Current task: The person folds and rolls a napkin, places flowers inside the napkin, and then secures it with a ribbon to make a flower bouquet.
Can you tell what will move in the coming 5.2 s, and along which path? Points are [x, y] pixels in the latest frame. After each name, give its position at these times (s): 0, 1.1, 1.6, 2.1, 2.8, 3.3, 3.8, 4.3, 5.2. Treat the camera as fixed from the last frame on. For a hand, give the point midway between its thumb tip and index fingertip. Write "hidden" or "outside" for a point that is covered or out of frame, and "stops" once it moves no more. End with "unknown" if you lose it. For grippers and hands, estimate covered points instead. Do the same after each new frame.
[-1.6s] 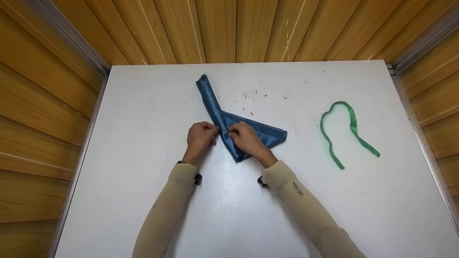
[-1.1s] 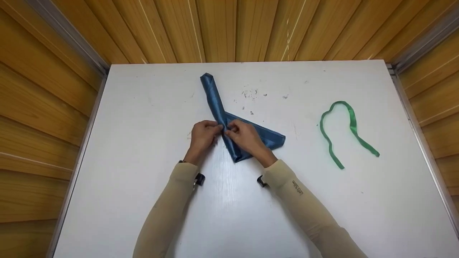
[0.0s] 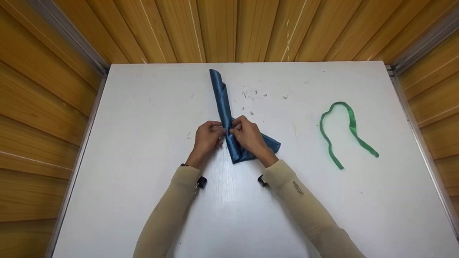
blue satin napkin: [226, 118] [231, 115] [233, 115] [235, 116] [238, 116] stops
left hand: [227, 130] [231, 131] [235, 132] [233, 135] [236, 136] [236, 138] [241, 137] [240, 143] [244, 156]
right hand: [235, 129] [237, 131] [239, 132] [242, 133] [244, 134] [246, 134] [242, 134] [249, 134] [250, 133]

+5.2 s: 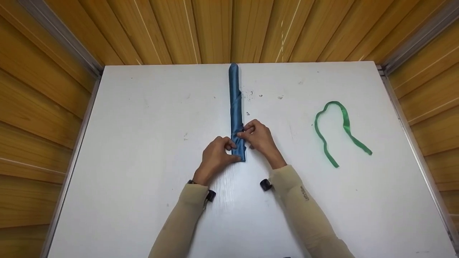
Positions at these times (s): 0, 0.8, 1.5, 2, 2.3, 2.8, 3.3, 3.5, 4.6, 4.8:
green ribbon: [331, 102] [331, 102] [331, 102] [331, 102] [331, 102] [331, 102] [331, 102] [333, 103] [308, 120] [301, 126]
left hand: [241, 156] [237, 144] [250, 147] [284, 149] [300, 149] [313, 137] [320, 137] [322, 138] [290, 143] [277, 144]
right hand: [246, 134] [247, 128] [256, 135] [294, 125] [317, 121] [346, 119] [352, 123] [348, 127] [335, 137] [332, 140]

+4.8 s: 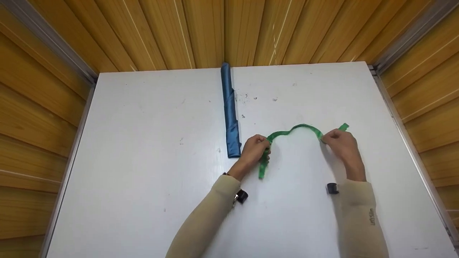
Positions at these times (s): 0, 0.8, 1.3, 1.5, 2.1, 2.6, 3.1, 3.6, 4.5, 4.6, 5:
green ribbon: [296, 127] [265, 145] [242, 152] [237, 156] [228, 161] [226, 157] [226, 154] [225, 148] [224, 139] [224, 137] [224, 132]
left hand: [273, 146] [230, 155] [207, 154] [201, 155] [192, 154] [191, 147] [191, 145] [191, 141] [191, 138] [191, 137] [191, 133]
right hand: [327, 140] [311, 141] [288, 154] [282, 160] [272, 169] [272, 169] [272, 164] [271, 157] [271, 142] [271, 140] [270, 132]

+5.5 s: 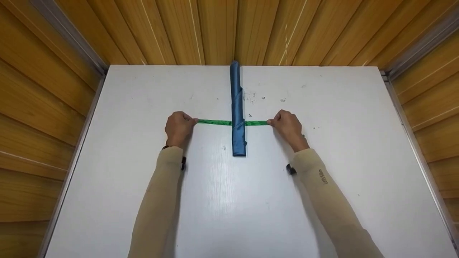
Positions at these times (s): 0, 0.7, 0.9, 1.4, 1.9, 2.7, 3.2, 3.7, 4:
green ribbon: [230, 123] [230, 116] [230, 115] [230, 110] stops
left hand: [198, 124] [198, 118] [199, 117] [198, 114] [191, 124] [185, 128] stops
right hand: [276, 125] [275, 117] [275, 115] [275, 111] [291, 114] [301, 128] [290, 102] [266, 89] [246, 91]

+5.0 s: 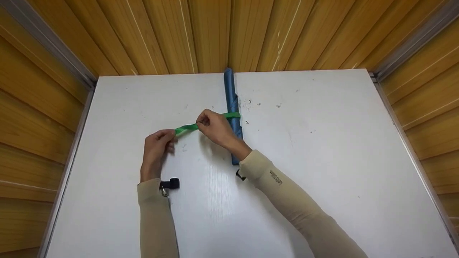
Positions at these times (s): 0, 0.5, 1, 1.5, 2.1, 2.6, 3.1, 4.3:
green ribbon: [230, 115] [227, 118] [227, 119] [226, 119] [226, 119] [226, 119] [205, 127] [229, 116]
left hand: [179, 135] [178, 133] [178, 132] [179, 131] [189, 130] [186, 126] [199, 125] [224, 128]
right hand: [202, 125] [200, 137] [199, 143] [197, 143] [191, 132] [195, 128] [206, 116] [240, 108]

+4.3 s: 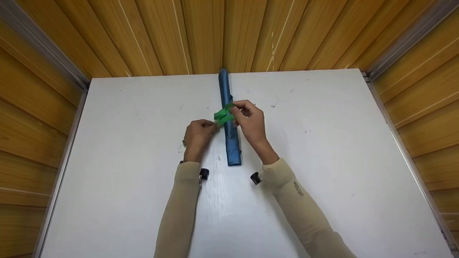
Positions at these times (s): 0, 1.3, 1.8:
right hand: [235, 108] [248, 128] [243, 130]

